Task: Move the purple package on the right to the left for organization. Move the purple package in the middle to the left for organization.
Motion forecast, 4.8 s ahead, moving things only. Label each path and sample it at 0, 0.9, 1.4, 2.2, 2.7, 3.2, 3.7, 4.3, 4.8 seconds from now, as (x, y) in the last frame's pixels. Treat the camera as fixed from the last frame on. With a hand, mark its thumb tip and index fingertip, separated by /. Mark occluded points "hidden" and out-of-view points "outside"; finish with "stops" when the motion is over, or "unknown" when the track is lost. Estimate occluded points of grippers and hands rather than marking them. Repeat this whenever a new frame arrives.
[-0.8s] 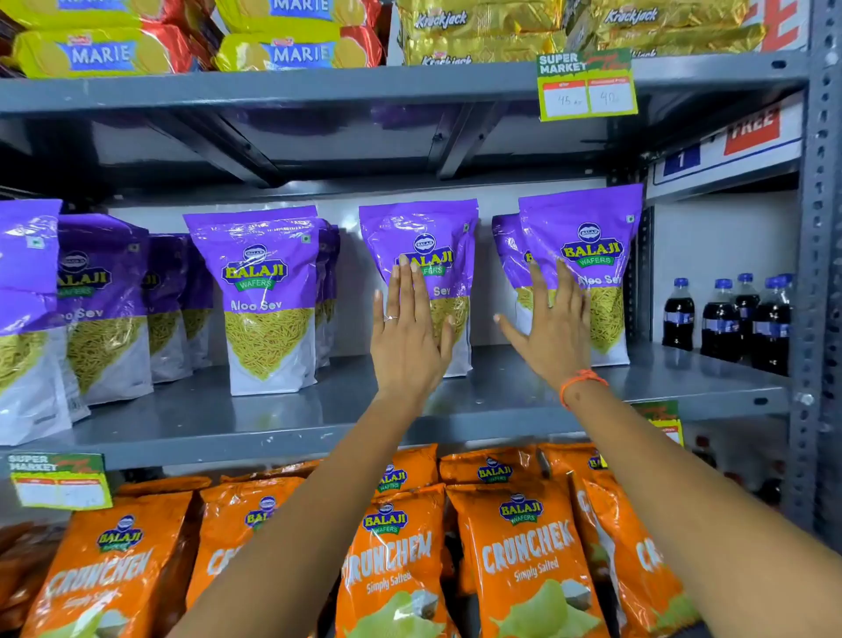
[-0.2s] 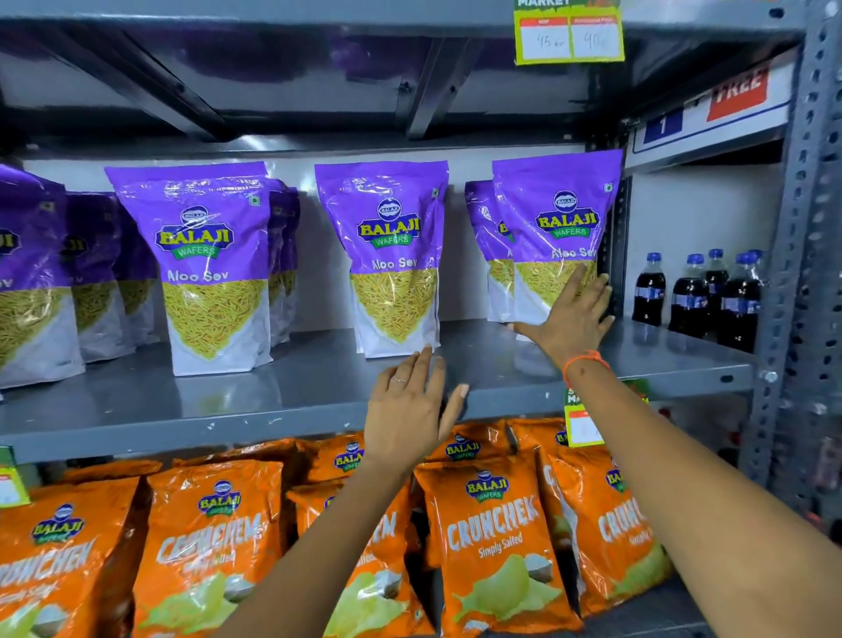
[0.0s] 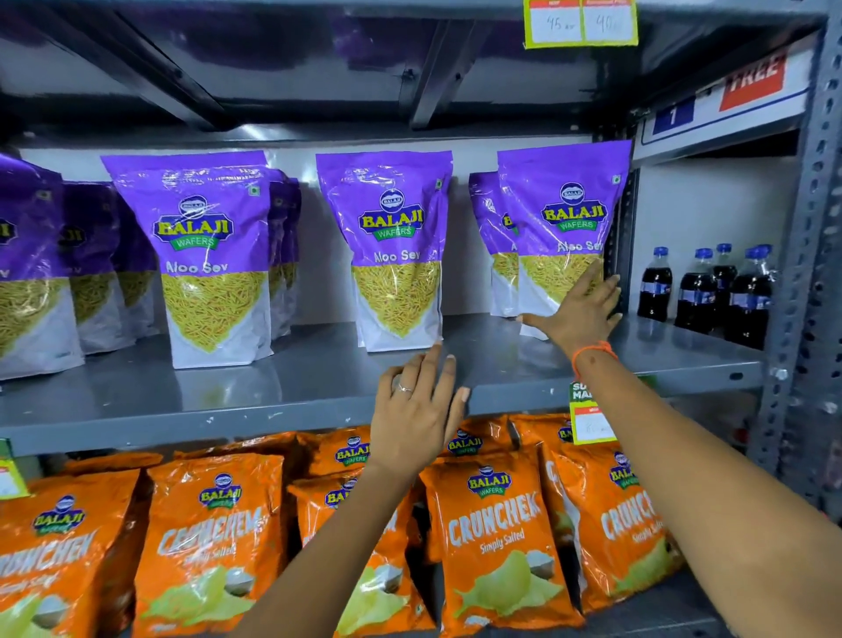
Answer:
purple Balaji Aloo Sev pouch: (563, 235) (567, 237) (604, 235) (626, 234) (632, 238) stops
left hand: (459, 385)/(442, 357) (456, 401)/(447, 366) (457, 408)/(449, 373) (457, 411)/(447, 374) (436, 404)/(420, 370) (270, 407)/(255, 372) (255, 418)/(249, 384) (251, 417)/(246, 382) (247, 419)/(244, 386)
right hand: (517, 317)/(602, 262) (537, 310)/(625, 268) (565, 322)/(667, 275) (590, 327)/(697, 280) (515, 343)/(575, 294) (351, 320)/(416, 279) (355, 314)/(434, 271) (354, 313)/(438, 272) (357, 326)/(457, 271)

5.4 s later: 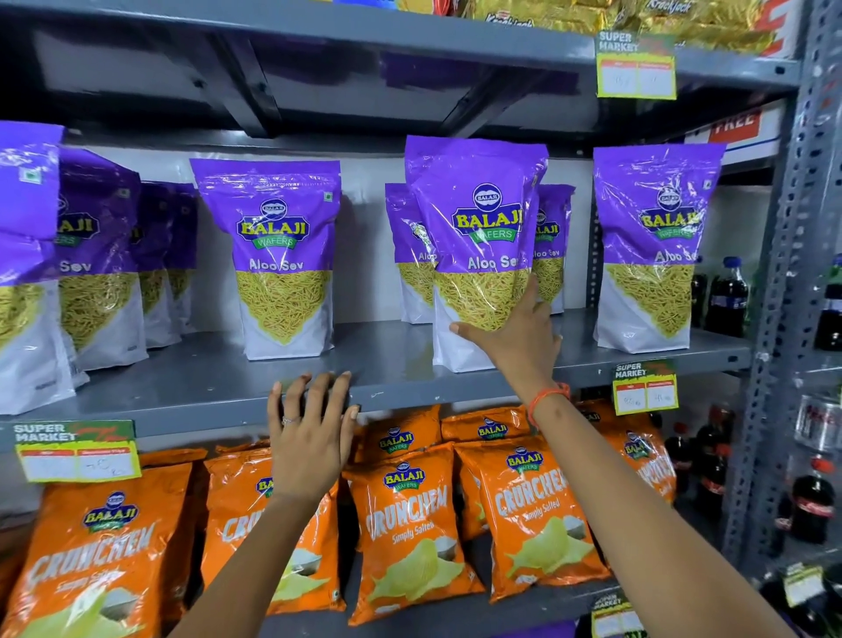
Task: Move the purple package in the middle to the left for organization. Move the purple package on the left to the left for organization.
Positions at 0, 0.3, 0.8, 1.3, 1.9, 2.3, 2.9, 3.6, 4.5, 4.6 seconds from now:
left hand: (347, 402)/(334, 375) (347, 403)/(333, 375) (347, 403)/(334, 374) (346, 404)/(332, 378) (345, 403)/(330, 377) (281, 398)/(273, 384) (164, 414)/(167, 387) stops
right hand: (448, 322)/(535, 273) (457, 325)/(550, 274) (462, 331)/(554, 279) (458, 326)/(543, 279) (459, 336)/(524, 292) (357, 353)/(389, 317) (232, 342)/(308, 301) (227, 332)/(319, 278) (208, 356)/(317, 289) (208, 357)/(318, 291)

